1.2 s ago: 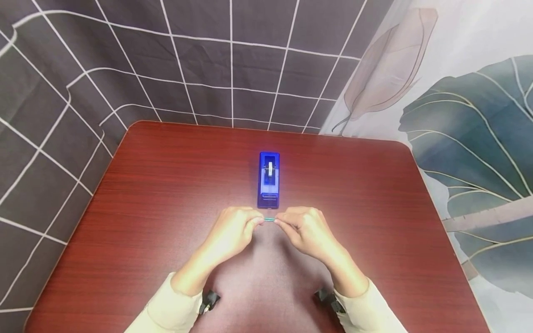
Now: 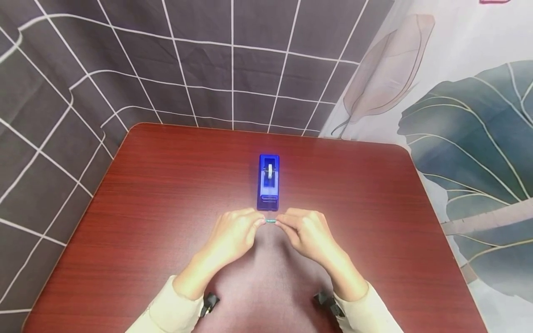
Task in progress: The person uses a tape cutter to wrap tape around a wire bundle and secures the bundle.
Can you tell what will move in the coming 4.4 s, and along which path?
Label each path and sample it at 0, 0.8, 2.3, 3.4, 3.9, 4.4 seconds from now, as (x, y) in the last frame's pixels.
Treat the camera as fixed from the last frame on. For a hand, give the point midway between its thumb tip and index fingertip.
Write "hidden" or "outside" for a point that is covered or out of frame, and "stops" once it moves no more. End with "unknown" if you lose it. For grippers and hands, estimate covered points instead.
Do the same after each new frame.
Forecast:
left hand: (267, 224) (265, 220) (268, 213) stops
right hand: (279, 223) (277, 218) (280, 215) stops

